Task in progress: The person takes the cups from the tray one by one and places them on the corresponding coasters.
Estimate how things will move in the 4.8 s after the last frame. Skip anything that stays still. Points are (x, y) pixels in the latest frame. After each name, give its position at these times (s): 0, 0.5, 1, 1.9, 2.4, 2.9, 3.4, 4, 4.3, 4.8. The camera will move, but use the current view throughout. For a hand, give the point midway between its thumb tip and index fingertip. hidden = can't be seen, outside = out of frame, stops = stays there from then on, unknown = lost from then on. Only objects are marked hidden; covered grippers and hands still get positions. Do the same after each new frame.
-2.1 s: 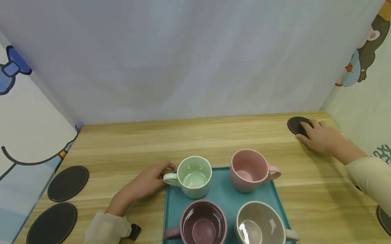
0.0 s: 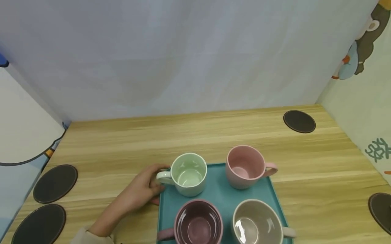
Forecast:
round black coaster: (382, 211) (371, 204) (344, 187) (270, 146) (256, 135) (249, 129) stops

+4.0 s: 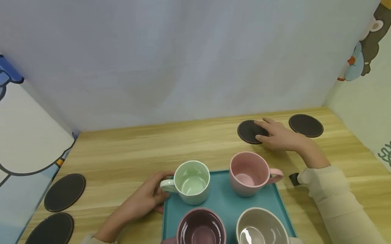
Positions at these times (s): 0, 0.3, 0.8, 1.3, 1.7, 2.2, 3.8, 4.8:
round black coaster: (65, 192) (65, 192) (65, 192) (65, 192) (65, 192) (65, 192) (66, 190) (104, 176)
left hand: (173, 180) (173, 180) (173, 179) (170, 179) (146, 168) (107, 162) (84, 173) (107, 172)
right hand: (249, 129) (254, 141) (258, 168) stops

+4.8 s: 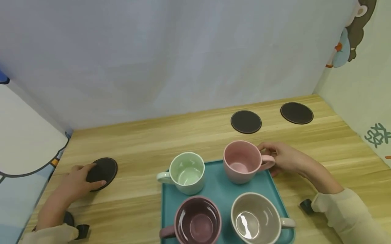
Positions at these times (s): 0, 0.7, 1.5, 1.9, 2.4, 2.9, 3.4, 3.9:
round black coaster: (101, 174) (135, 160) (161, 142) (176, 135) (185, 130) (192, 128) stops
left hand: (104, 169) (135, 157) (161, 142) (175, 136) (182, 137) stops

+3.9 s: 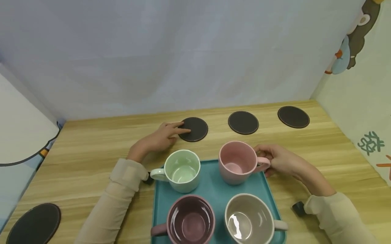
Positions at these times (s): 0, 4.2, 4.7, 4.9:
round black coaster: (34, 226) (95, 182) (107, 177) (110, 175)
left hand: (181, 134) (94, 175) (110, 172) (113, 171)

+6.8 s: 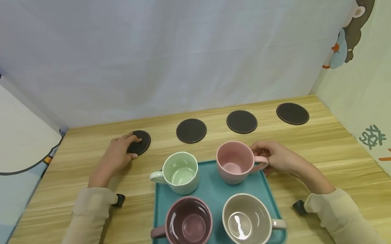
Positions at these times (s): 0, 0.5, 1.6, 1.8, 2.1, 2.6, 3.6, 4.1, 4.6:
left hand: (141, 146) (142, 145) (158, 152) (161, 156) (164, 164) (163, 169) stops
right hand: (244, 157) (245, 158) (245, 157) (245, 157) (246, 153) (252, 157) (258, 166) (260, 161) unknown

